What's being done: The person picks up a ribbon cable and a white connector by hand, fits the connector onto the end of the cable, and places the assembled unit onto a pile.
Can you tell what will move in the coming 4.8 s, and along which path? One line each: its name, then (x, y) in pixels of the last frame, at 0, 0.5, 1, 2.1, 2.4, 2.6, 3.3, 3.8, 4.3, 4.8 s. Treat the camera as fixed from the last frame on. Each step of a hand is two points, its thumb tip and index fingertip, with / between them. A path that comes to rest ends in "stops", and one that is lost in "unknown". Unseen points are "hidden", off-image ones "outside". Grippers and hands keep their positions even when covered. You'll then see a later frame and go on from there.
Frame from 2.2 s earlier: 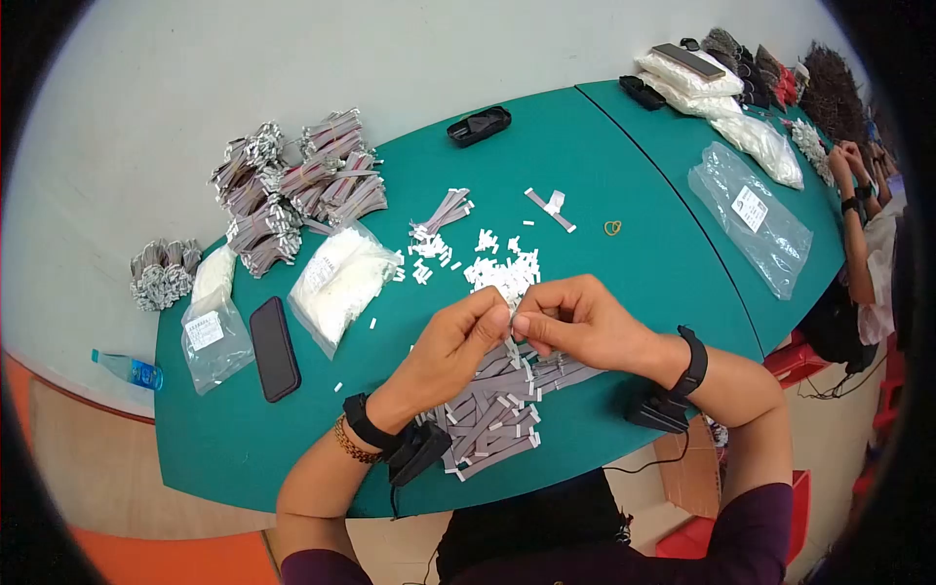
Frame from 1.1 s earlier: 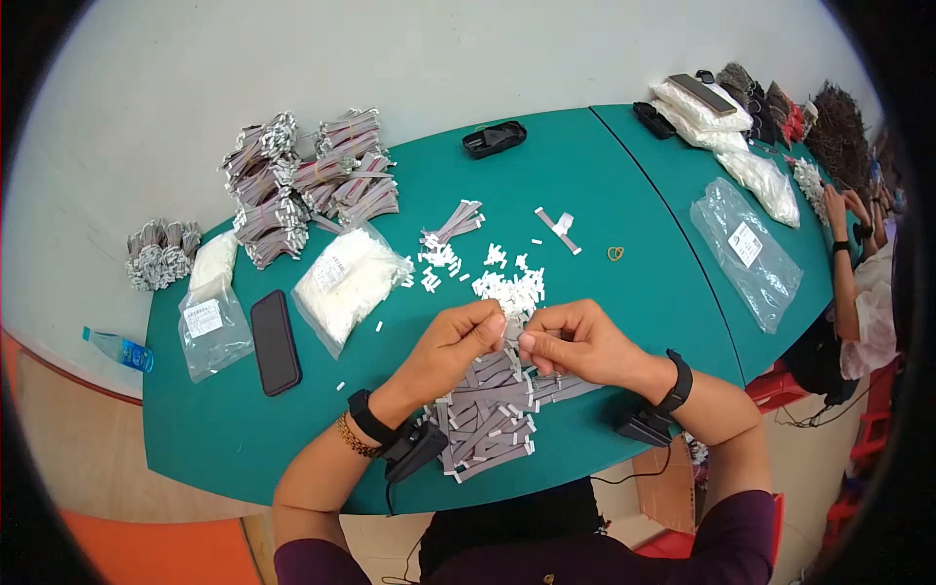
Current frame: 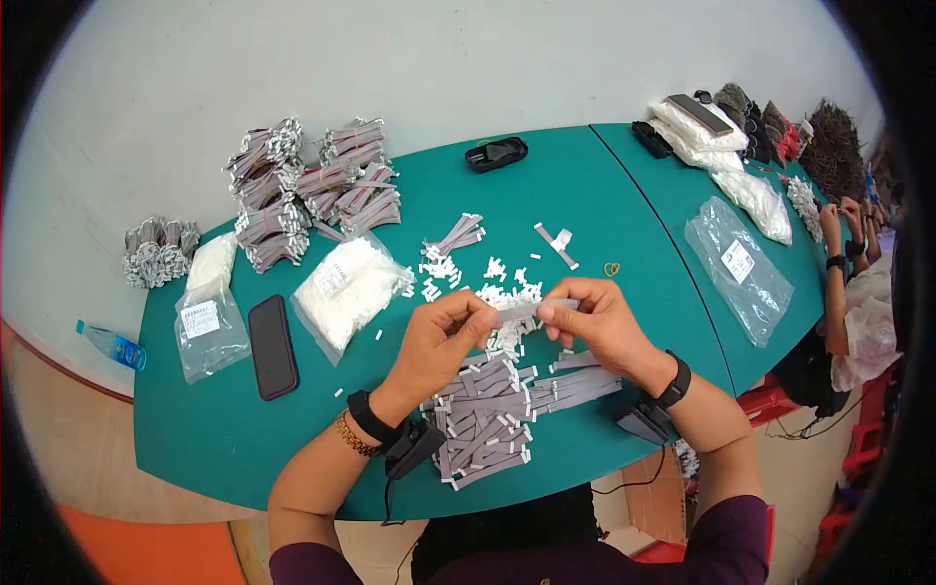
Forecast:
grey ribbon cable: (532, 309) (547, 315) (556, 322) (526, 332) stops
small white connector: (496, 317) (526, 346) (547, 362) hidden hidden hidden hidden hidden hidden hidden
left hand: (495, 317)/(494, 329) (522, 356)/(518, 352) (528, 369)/(527, 353) (513, 338)/(517, 328) (515, 337)/(514, 332) (513, 337)/(515, 334) (522, 334)/(525, 330) (516, 332)/(519, 332) (484, 330)/(487, 316) (484, 342)/(487, 333)
right hand: (544, 311)/(545, 320) (563, 299)/(554, 306) (563, 301)/(546, 313) (534, 339)/(523, 350) (533, 339)/(523, 352) (534, 338)/(524, 351) (530, 346)/(522, 355) (528, 341)/(521, 351) (542, 318)/(533, 331) (538, 326)/(528, 337)

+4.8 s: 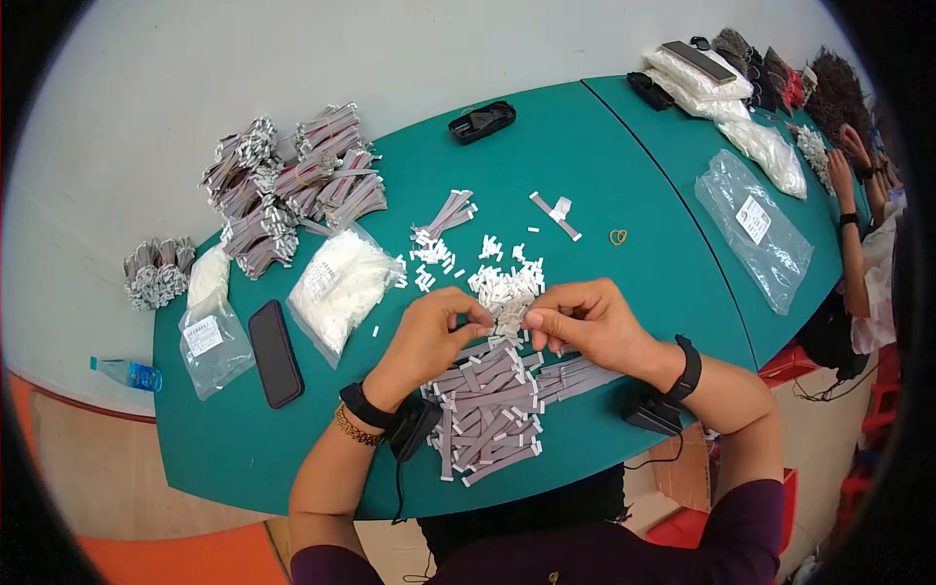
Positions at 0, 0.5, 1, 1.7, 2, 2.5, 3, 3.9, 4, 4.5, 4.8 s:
grey ribbon cable: (526, 319) (525, 324) (524, 324) (526, 324) (525, 324) (526, 325) (520, 336) stops
small white connector: (488, 325) (496, 317) (509, 320) (519, 338) (518, 335) (517, 332) (508, 323) (514, 332) stops
left hand: (483, 332)/(485, 322) (489, 317)/(493, 313) (502, 327)/(502, 314) (518, 346)/(510, 332) (517, 343)/(511, 334) (513, 331)/(516, 326) (500, 319)/(507, 318) (506, 324)/(517, 322) stops
right hand: (535, 317)/(525, 329) (533, 324)/(525, 333) (536, 324)/(527, 334) (536, 320)/(527, 329) (540, 321)/(528, 330) (538, 324)/(527, 333) (531, 334)/(526, 345) stops

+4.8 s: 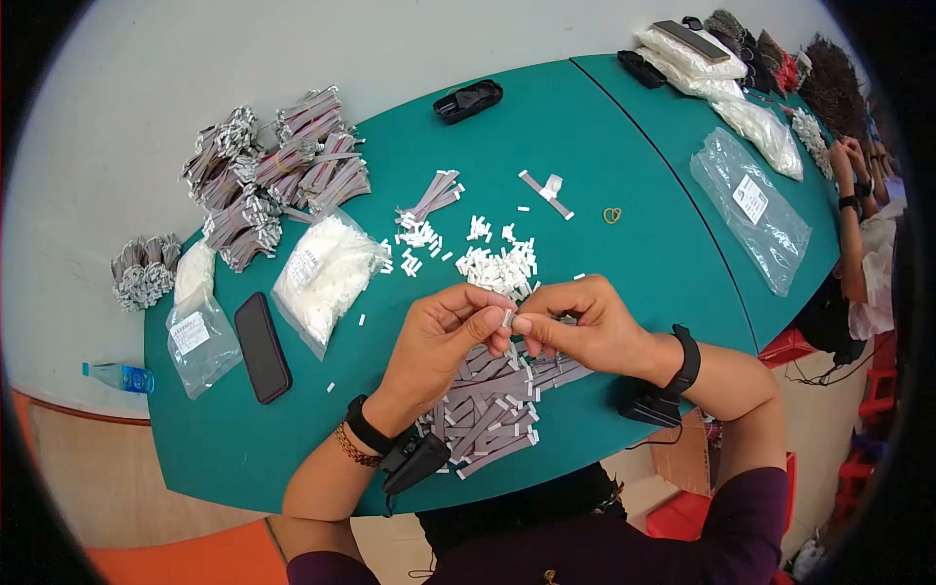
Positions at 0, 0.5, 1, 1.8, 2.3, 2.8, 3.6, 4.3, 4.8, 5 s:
grey ribbon cable: (513, 322) (515, 323) (515, 322) (515, 337) (512, 332) (510, 341) (469, 341) stops
small white connector: (507, 319) (511, 320) (512, 319) (512, 332) (508, 329) (508, 337) (438, 336) hidden hidden hidden
left hand: (499, 315)/(509, 308) (501, 317)/(512, 310) (500, 317)/(509, 306) (509, 321)/(495, 340) (506, 315)/(495, 345) (507, 319)/(502, 348) (428, 271)/(426, 310) (466, 346)/(464, 336) (446, 369)/(446, 353) (440, 372)/(435, 357)
right hand: (522, 323)/(519, 338) (524, 324)/(528, 342) (521, 325)/(535, 344) (520, 337)/(539, 359) (519, 335)/(524, 357) (518, 342)/(522, 365) (517, 342)/(519, 338) (527, 341)/(527, 329) (514, 403)/(505, 385) (513, 398)/(508, 381)

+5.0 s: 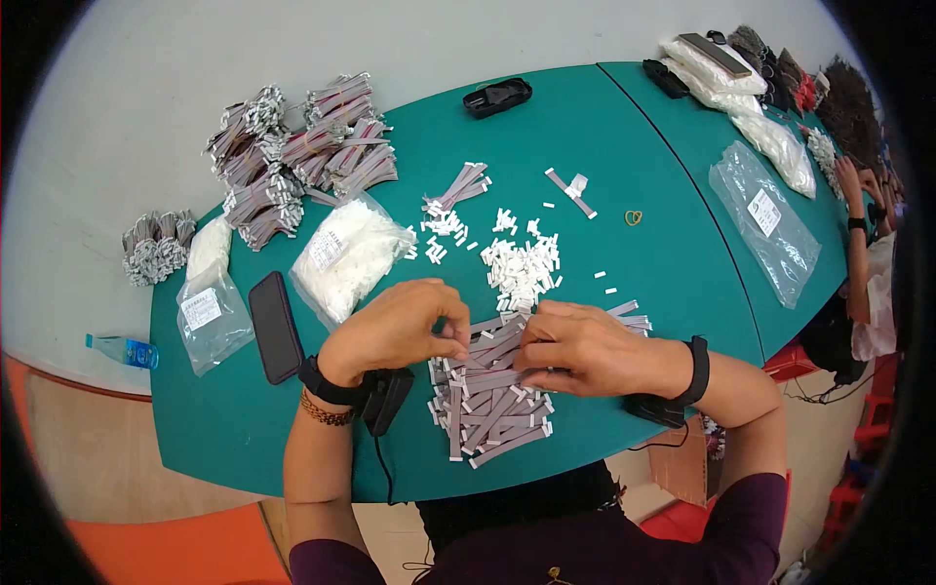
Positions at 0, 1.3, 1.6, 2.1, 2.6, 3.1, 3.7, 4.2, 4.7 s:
grey ribbon cable: (620, 310) (596, 327) (592, 321) (602, 323) (618, 312) (567, 270) (543, 244) (544, 259) (545, 266)
small white connector: hidden hidden (500, 274) (502, 282) (530, 277) (514, 253) (504, 234) (504, 239) hidden
left hand: (463, 358)/(459, 343) (500, 294)/(497, 289) (495, 279)/(490, 265) (498, 284)/(493, 278) (528, 279)/(526, 270) (508, 255)/(519, 245) (497, 238)/(511, 230) (503, 241)/(509, 237) (517, 254)/(517, 248)
right hand: (534, 387)/(531, 370) (604, 328)/(604, 320) (609, 321)/(609, 309) (610, 325)/(617, 312) (607, 315)/(613, 304) (555, 257)/(549, 265) (532, 233)/(529, 242) (532, 245)/(530, 259) (532, 250)/(528, 261)

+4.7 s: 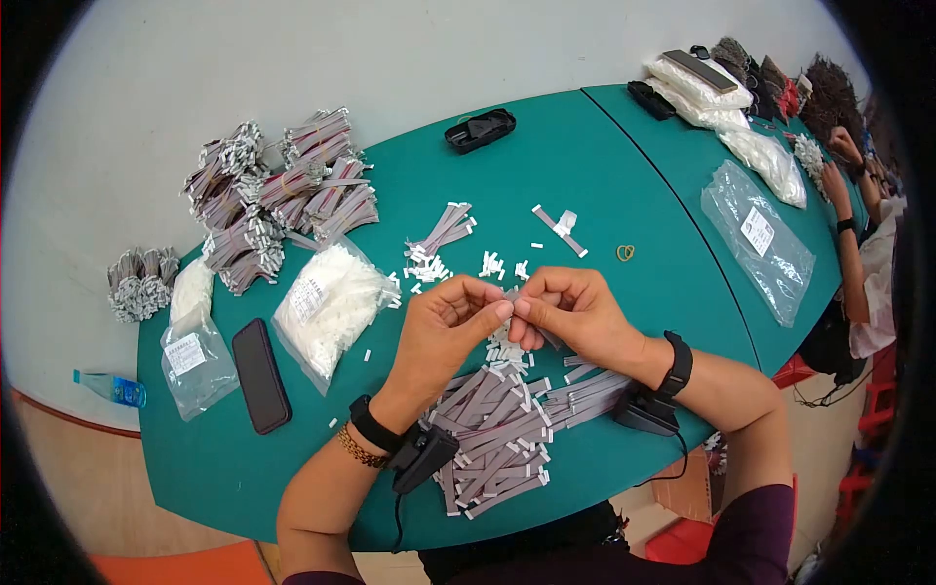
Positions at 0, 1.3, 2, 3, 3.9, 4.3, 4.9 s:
grey ribbon cable: (537, 323) (535, 334) (520, 309) (516, 313) (513, 319) stops
right hand: (521, 303)/(518, 313) (520, 313)/(520, 328) (522, 310)/(517, 324) (523, 314)/(520, 330) (519, 324)/(521, 340) stops

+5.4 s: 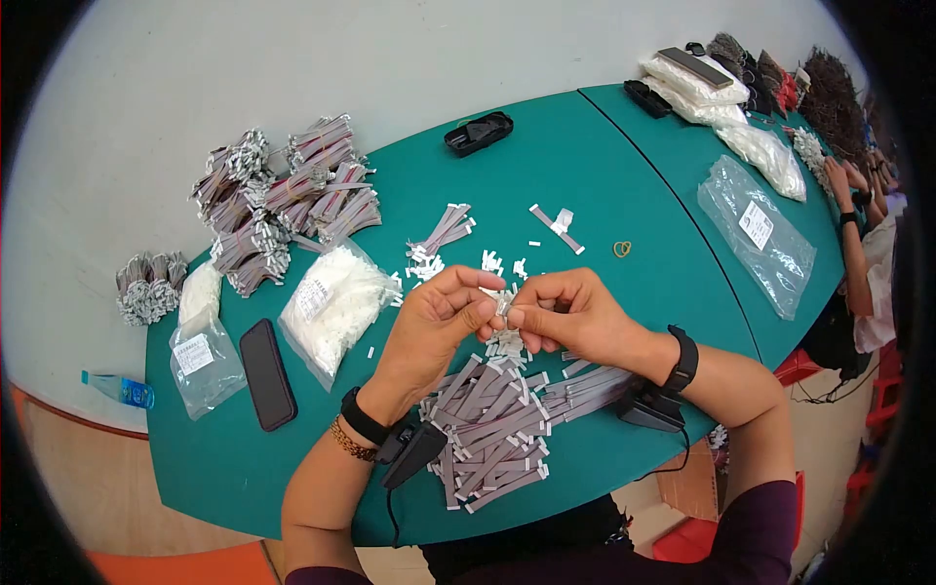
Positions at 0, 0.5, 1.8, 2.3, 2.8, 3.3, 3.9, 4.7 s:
small white connector: (493, 295) (500, 309) (503, 310) (506, 310) stops

